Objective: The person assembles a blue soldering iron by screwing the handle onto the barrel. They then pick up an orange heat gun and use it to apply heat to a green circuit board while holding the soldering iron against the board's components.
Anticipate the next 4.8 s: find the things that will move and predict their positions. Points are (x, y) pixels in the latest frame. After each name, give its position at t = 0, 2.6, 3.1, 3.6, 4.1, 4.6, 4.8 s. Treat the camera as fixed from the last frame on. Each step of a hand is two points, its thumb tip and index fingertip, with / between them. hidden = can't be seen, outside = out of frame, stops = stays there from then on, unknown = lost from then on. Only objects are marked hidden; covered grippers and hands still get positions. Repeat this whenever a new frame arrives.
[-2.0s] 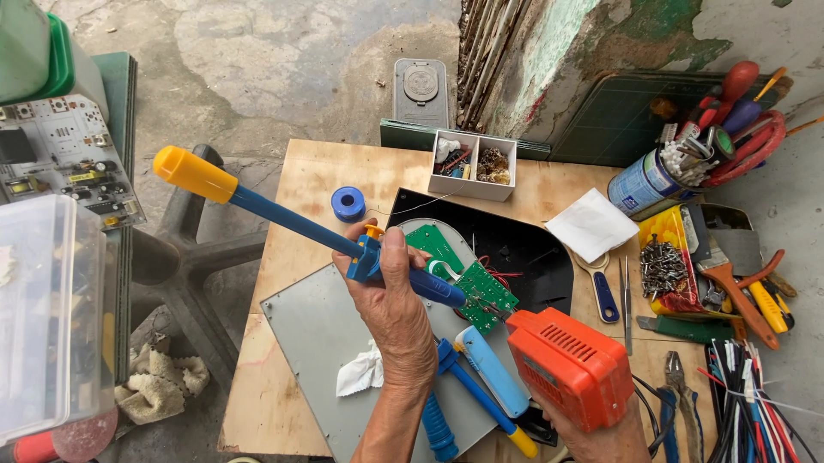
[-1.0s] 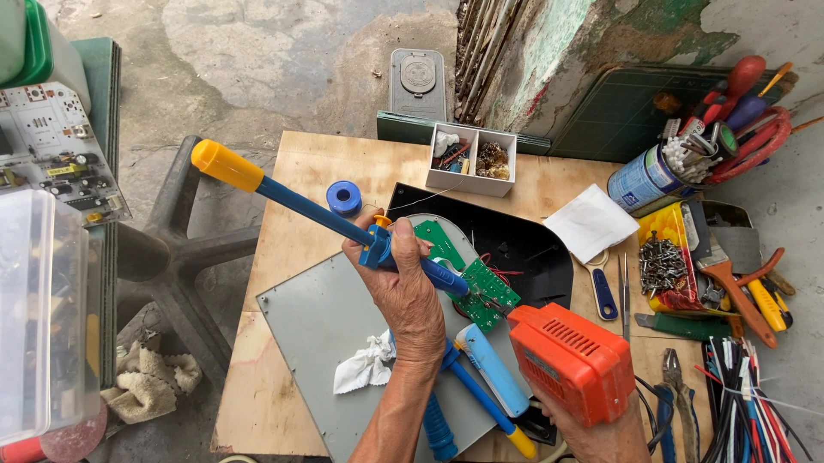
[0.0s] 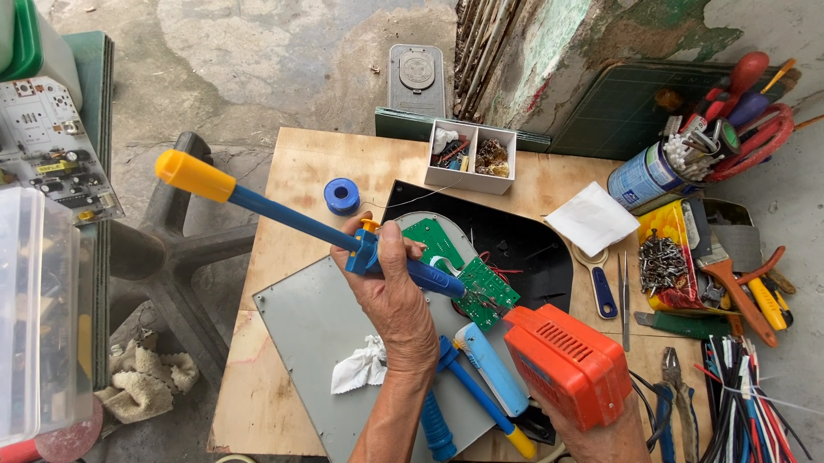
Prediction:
blue desoldering pump with yellow cap: (364, 250) (358, 247) (357, 246) (351, 248) (347, 248) (345, 242) (344, 236)
left hand: (387, 228)/(365, 215) (380, 227)/(360, 214) (380, 223)/(357, 211) (373, 227)/(352, 215) (367, 220)/(360, 223) (351, 214)/(361, 203) (350, 208)/(362, 201)

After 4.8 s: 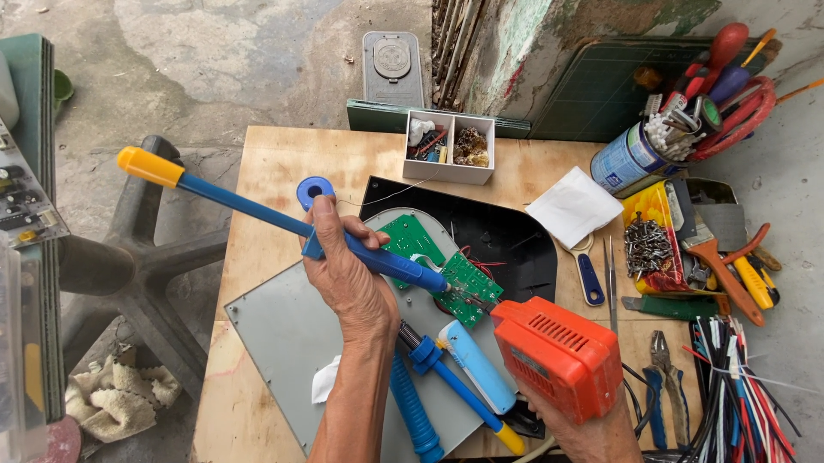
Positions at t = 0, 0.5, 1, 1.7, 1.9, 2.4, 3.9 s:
blue desoldering pump with yellow cap: (318, 235) (329, 230) (335, 222) (303, 226) (275, 235) outside outside
orange soldering gun: (559, 355) (560, 359) (558, 358) (604, 362) (651, 365) (787, 361) (679, 376)
left hand: (320, 207)/(335, 198) (334, 199)/(349, 194) (346, 194)/(349, 194) (306, 196)/(330, 206) (279, 201)/(286, 185) outside/(516, 438) outside/(534, 461)
right hand: (520, 390)/(547, 336) (518, 390)/(550, 324) (527, 404)/(552, 340) (545, 375)/(592, 315) (584, 366)/(622, 315) (685, 354)/(672, 330) (602, 387)/(585, 375)

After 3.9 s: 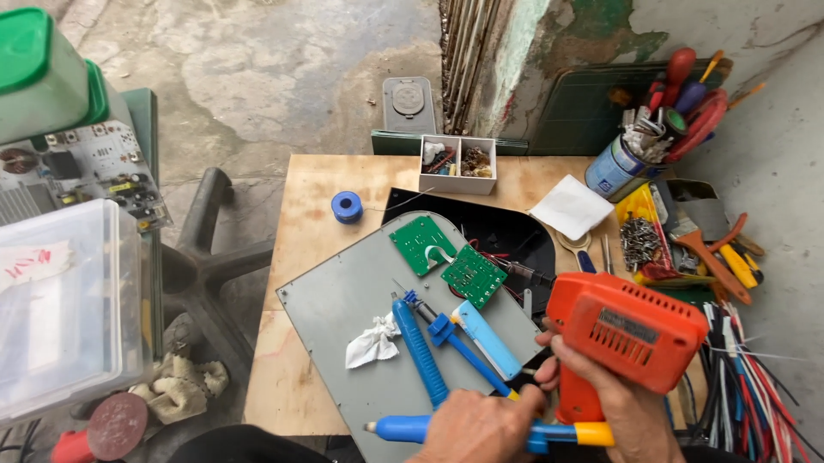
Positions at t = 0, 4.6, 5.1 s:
blue desoldering pump with yellow cap: (496, 432) (441, 264) (442, 264)
left hand: (528, 434)/(518, 420) (472, 272)/(438, 258) (473, 272)/(439, 259)

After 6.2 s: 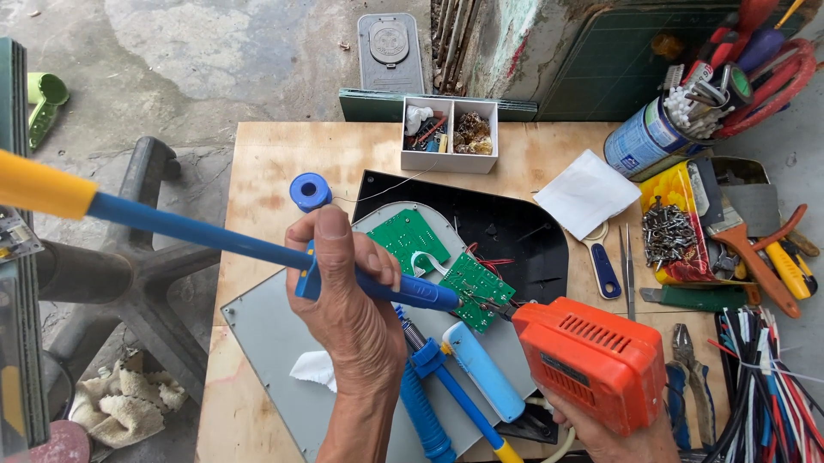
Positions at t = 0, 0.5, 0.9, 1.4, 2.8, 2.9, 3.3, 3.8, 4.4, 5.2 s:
blue desoldering pump with yellow cap: (312, 266) (332, 254) (400, 243) (449, 311) (294, 280) (265, 270) (261, 278) (245, 276) (240, 277) (281, 243)
orange soldering gun: (590, 361) (584, 366) (637, 328) (790, 299) (600, 324) (585, 328) (595, 349) (588, 342) (582, 337) (576, 326)
left hand: (333, 217)/(335, 230) (345, 217)/(362, 215) (454, 245)/(420, 196) (449, 329)/(471, 260) (369, 258)/(350, 237) (312, 229)/(314, 215) (281, 226)/(292, 226) (261, 229)/(280, 230) (251, 228)/(284, 224) (297, 197)/(310, 202)
right hand: (556, 405)/(578, 342) (539, 388)/(554, 328) (563, 338)/(569, 351) (683, 292)/(686, 270) (549, 349)/(560, 303) (541, 358)/(550, 323) (539, 371)/(561, 319) (536, 367)/(559, 307) (539, 367)/(563, 307) (532, 353)/(547, 319)

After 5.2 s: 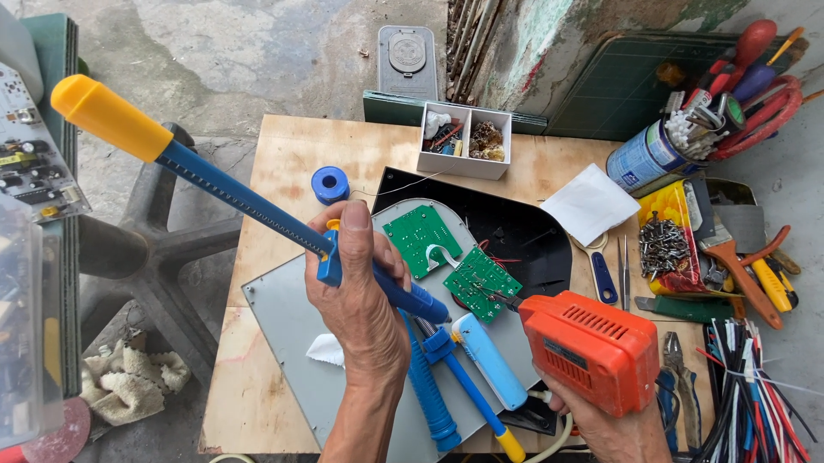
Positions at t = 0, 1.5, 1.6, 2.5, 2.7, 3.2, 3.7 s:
blue desoldering pump with yellow cap: (331, 252) (361, 221) (362, 220) (396, 227) (451, 225) (490, 400) (465, 411)
orange soldering gun: (588, 349) (593, 359) (592, 362) (713, 381) (792, 384) outside (639, 325)
left hand: (355, 210)/(358, 215) (375, 184)/(378, 192) (375, 185)/(383, 195) (428, 189)/(415, 204) (514, 220)/(466, 172) (515, 439)/(484, 389) (485, 426)/(466, 418)
right hand: (545, 373)/(559, 340) (548, 382)/(555, 361) (548, 383)/(556, 356) (648, 362)/(663, 381) (677, 350)/(663, 356) (793, 328)/(798, 283) (564, 337)/(549, 315)

